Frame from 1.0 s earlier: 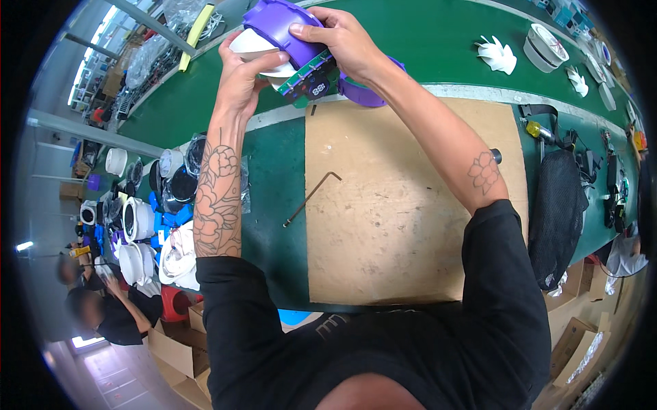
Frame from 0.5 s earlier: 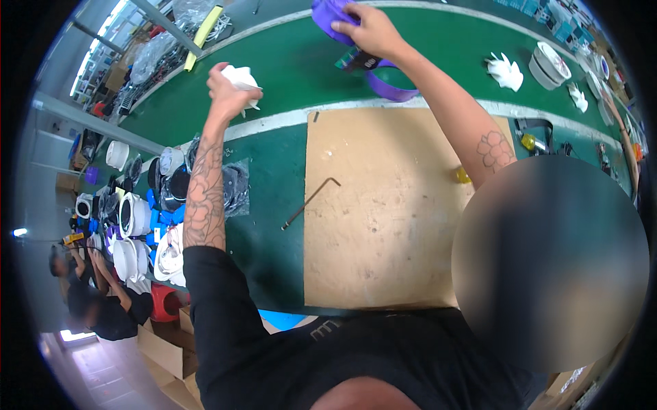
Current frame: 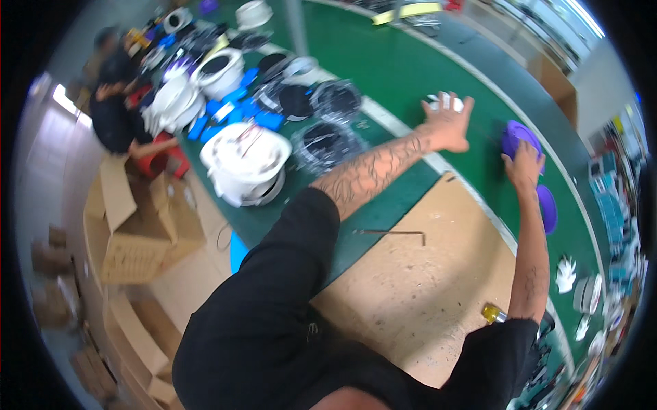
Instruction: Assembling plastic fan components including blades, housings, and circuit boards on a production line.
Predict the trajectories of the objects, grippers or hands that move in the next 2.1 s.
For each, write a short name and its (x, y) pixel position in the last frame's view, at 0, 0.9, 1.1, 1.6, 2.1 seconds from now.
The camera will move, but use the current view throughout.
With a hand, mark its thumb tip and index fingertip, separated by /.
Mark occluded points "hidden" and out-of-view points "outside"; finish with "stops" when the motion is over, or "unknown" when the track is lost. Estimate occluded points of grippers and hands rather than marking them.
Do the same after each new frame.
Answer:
purple fan housing with circuit board: (521, 146) (537, 171) stops
white fan blade: (446, 104) (470, 132) stops
white fan housing with wires: (246, 162) (346, 246) (429, 307) (452, 338) (452, 338)
left hand: (462, 145)/(465, 99) (323, 255)/(306, 191) (393, 322)/(409, 262) (390, 298)/(410, 261) (350, 230)/(355, 218)
right hand: (511, 153)/(521, 141) (393, 230)/(403, 201) (459, 301)/(467, 279) (482, 322)/(495, 306) (468, 357)/(476, 356)

